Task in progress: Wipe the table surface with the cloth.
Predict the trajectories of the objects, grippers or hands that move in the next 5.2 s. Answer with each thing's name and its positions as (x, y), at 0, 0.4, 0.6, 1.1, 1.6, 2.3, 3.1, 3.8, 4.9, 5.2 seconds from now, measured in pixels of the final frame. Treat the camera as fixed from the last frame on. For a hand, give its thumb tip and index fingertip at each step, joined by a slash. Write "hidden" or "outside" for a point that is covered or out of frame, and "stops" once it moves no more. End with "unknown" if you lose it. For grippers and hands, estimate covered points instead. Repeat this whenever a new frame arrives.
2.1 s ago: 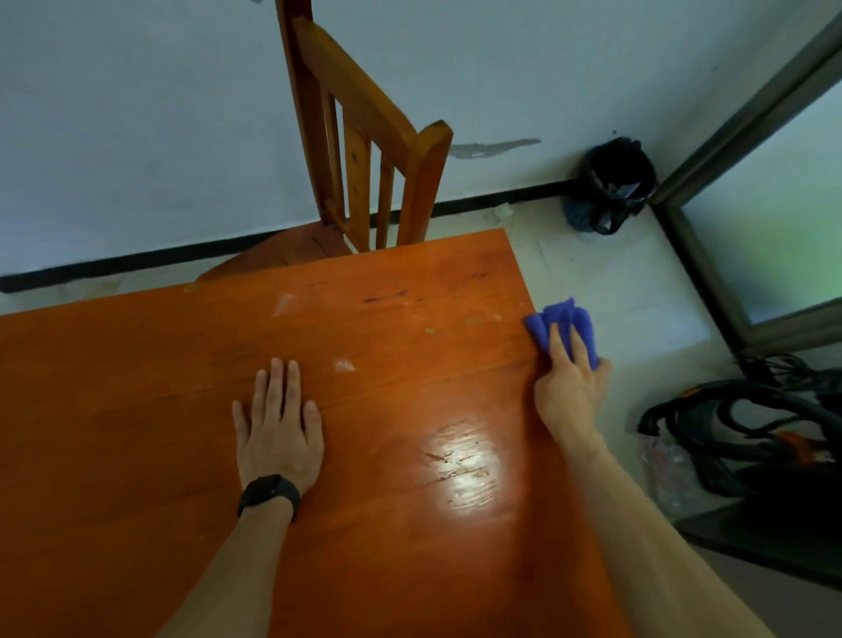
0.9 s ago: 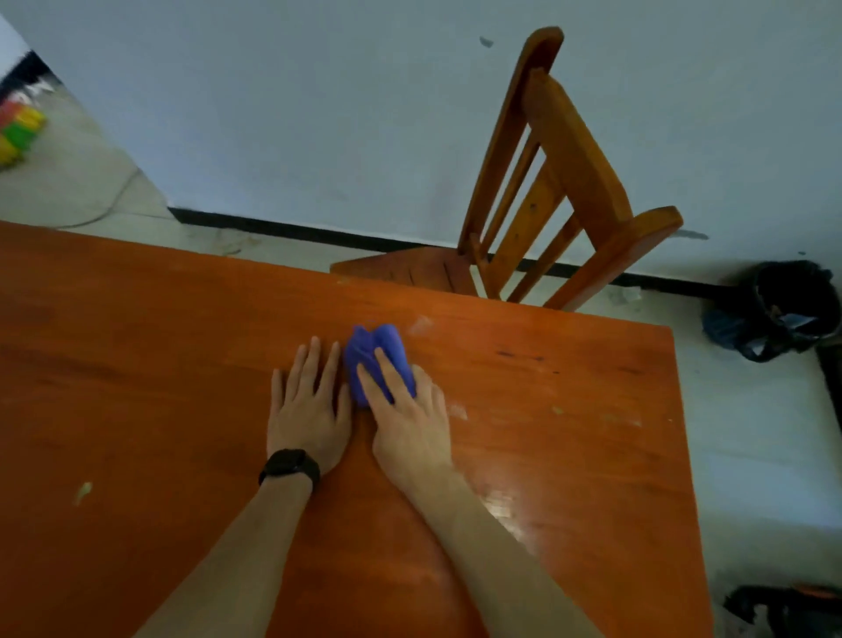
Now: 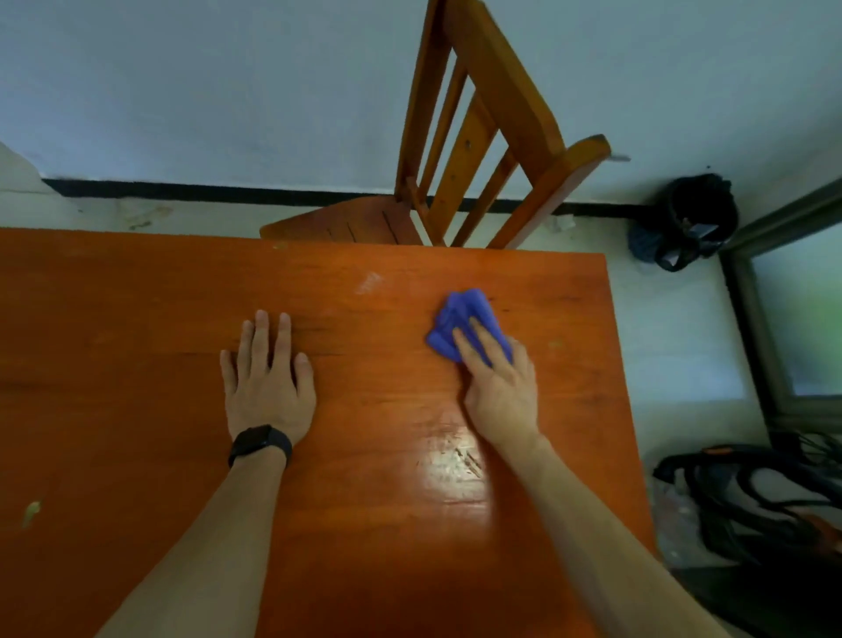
blue-purple cleaning cloth: (467, 326) (572, 317) (322, 276) (471, 253) (548, 285) (661, 315) (658, 291) (495, 276) (555, 389) (634, 402)
left hand: (299, 354)/(278, 317) (303, 354)/(277, 316) (297, 354)/(268, 316) (285, 352)/(260, 317) (287, 356)/(264, 321) (294, 357)/(274, 323) (417, 340)/(396, 308) (421, 343)/(398, 310) (419, 348)/(398, 316) (417, 428)/(393, 390)
right hand: (483, 378)/(465, 339) (560, 367)/(570, 318) (335, 331)/(319, 278) (464, 302)/(477, 248) (545, 338)/(550, 288) (640, 352)/(660, 310) (646, 319)/(654, 282) (501, 297)/(498, 254) (556, 442)/(546, 389) (638, 458)/(624, 414)

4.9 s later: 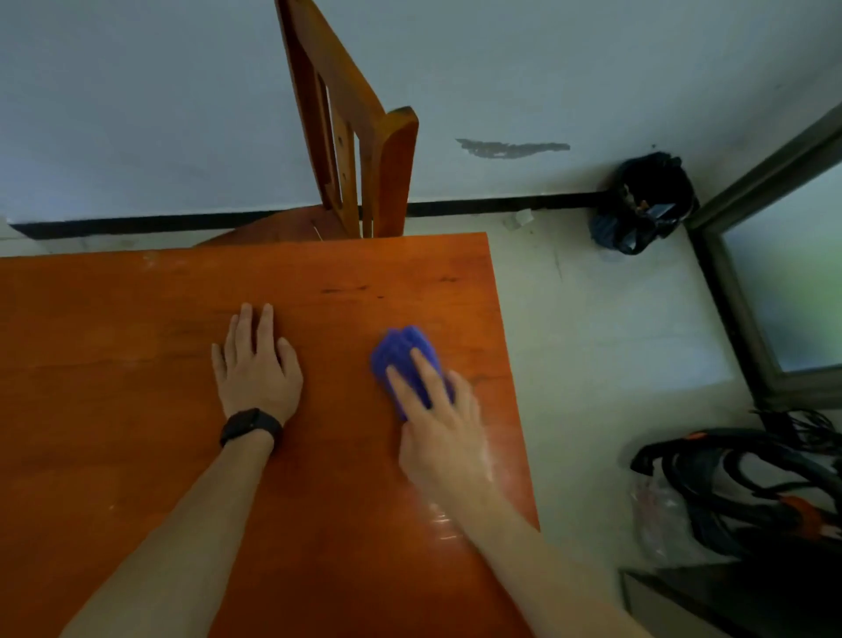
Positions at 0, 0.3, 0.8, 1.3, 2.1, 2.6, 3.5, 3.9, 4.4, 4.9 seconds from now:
blue-purple cleaning cloth: (409, 367) (514, 378) (363, 499) (420, 380) (244, 239) (525, 265) (8, 298) (264, 247) outside (161, 244)
left hand: (282, 339)/(264, 310) (273, 419)/(257, 384) (269, 422)/(256, 386) (253, 417)/(229, 380) (259, 408)/(224, 369) (263, 409)/(231, 372) (2, 391)/outside (17, 388)/outside outside outside
right hand: (412, 422)/(400, 368) (520, 435)/(506, 391) (382, 567)/(358, 505) (426, 419)/(423, 372) (265, 277)/(243, 233) (528, 293)/(544, 254) (24, 341)/outside (259, 282)/(269, 230) outside (147, 278)/(168, 233)

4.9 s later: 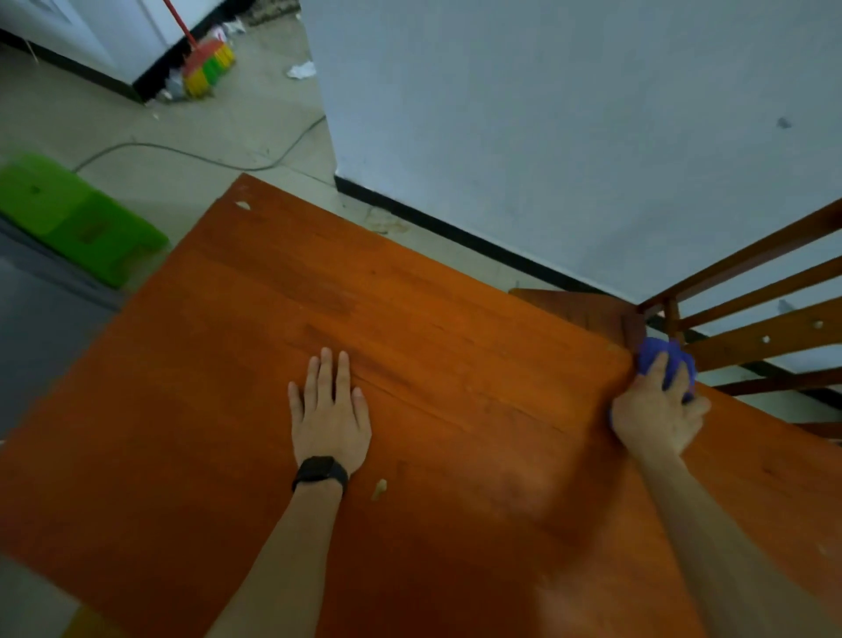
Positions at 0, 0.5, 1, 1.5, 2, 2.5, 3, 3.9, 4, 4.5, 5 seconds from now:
blue-purple cleaning cloth: (664, 364) (547, 347) (824, 469) outside (767, 583) outside outside outside outside outside outside
left hand: (354, 387)/(337, 355) (419, 401)/(410, 360) (606, 477)/(596, 435) (629, 472)/(616, 426) outside/(644, 581) outside/(575, 620) outside outside outside outside outside
right hand: (635, 384)/(667, 354) (529, 377)/(541, 341) (796, 492)/(827, 458) outside (758, 636)/(766, 591) outside outside outside outside outside outside

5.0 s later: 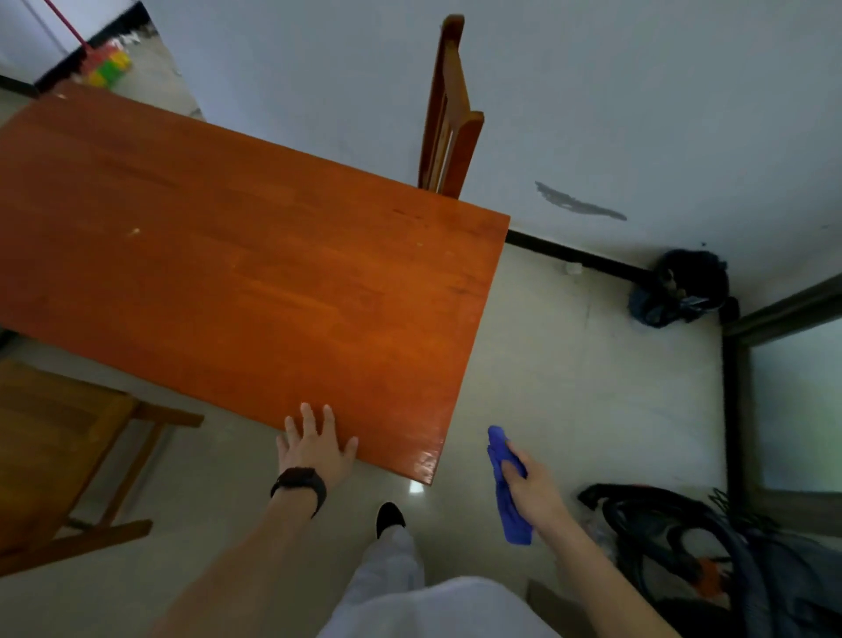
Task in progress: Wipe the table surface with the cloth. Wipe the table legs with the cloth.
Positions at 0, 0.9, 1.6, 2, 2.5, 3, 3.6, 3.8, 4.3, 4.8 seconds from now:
blue-purple cleaning cloth: (508, 484) (625, 394) (631, 316) (626, 277) (584, 292) (501, 256) (478, 296) (480, 269) (495, 236) (485, 248)
left hand: (355, 434)/(327, 404) (623, 377)/(595, 360) (623, 319)/(609, 310) (611, 287)/(598, 271) (563, 298)/(552, 298) (473, 286)/(458, 279) (476, 294)/(459, 280) (481, 295)/(468, 281) (501, 250)/(499, 242) (489, 253)/(494, 240)
right hand: (506, 462)/(507, 441) (635, 380)/(629, 362) (634, 321)/(619, 299) (632, 265)/(607, 249) (583, 287)/(565, 279) (500, 260)/(495, 249) (481, 302)/(478, 298) (482, 275)/(476, 268) (490, 237)/(495, 223) (482, 249)/(480, 238)

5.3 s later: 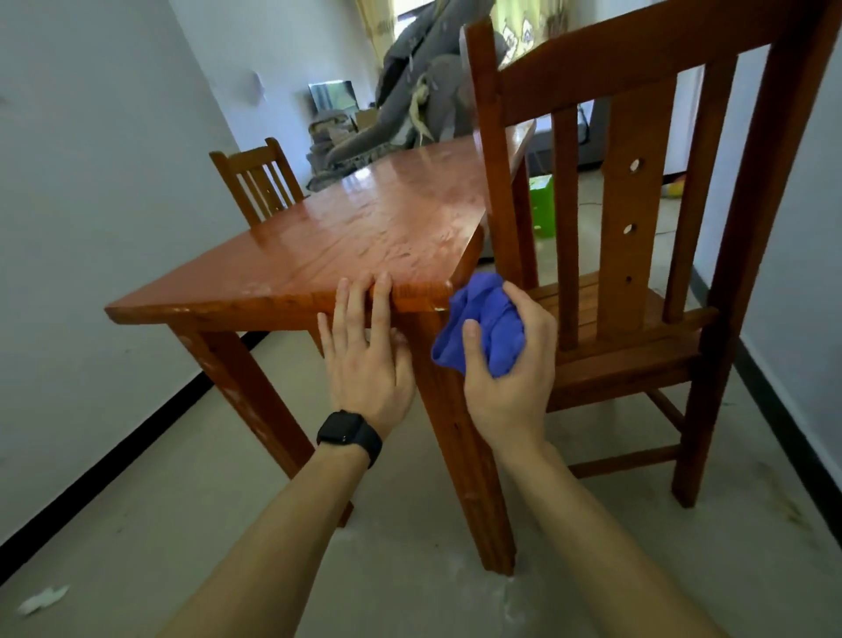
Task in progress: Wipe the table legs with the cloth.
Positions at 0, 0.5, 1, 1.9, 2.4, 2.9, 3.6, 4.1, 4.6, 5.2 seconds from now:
blue-purple cleaning cloth: (480, 326) (492, 358) (496, 436) (440, 415) (446, 457) (521, 540) (526, 500) (522, 551) (524, 559) (511, 526)
left hand: (395, 331)/(377, 276) (398, 339)/(380, 276) (405, 331)/(380, 275) (404, 420)/(427, 411) (400, 442)/(429, 433) (451, 447)/(438, 413) (441, 439)/(431, 414) (450, 440)/(432, 414) (451, 441)/(431, 417) (422, 439)/(434, 419)
right hand: (468, 326)/(504, 291) (482, 353)/(501, 325) (492, 429)/(499, 406) (432, 423)/(433, 396) (442, 471)/(443, 436) (522, 543)/(543, 527) (517, 503)/(533, 486) (515, 551)/(516, 548) (516, 554)/(517, 548) (505, 526)/(524, 512)

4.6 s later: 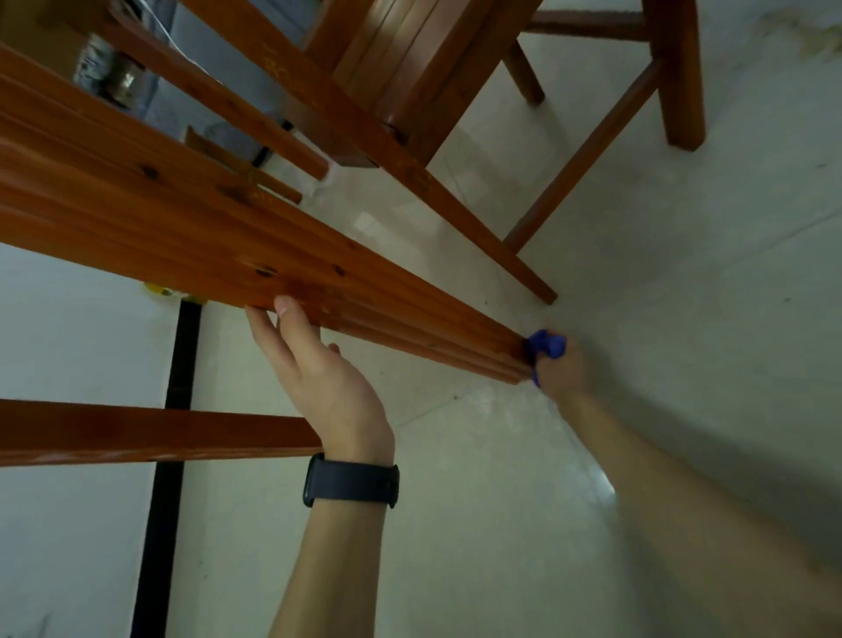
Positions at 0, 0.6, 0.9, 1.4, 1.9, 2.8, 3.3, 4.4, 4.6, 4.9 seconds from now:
blue-purple cleaning cloth: (543, 350) (489, 338) (491, 374) (334, 332) (175, 348) (215, 289) (325, 328) (475, 460) (489, 453) (449, 381)
left hand: (279, 303)/(241, 292) (236, 337)/(256, 290) (240, 342)/(258, 292) (246, 363)/(287, 342) (174, 337)/(110, 326) (247, 297)/(180, 268) (360, 332)/(294, 314) (466, 435)/(492, 444) (463, 438)/(489, 438) (393, 366)/(402, 339)
right hand: (532, 353)/(530, 345) (482, 344)/(493, 308) (488, 399)/(472, 366) (372, 348)/(280, 326) (201, 362)/(111, 315) (214, 285)/(138, 190) (323, 329)/(305, 274) (452, 453)/(466, 422) (471, 463)/(499, 419) (451, 408)/(446, 365)

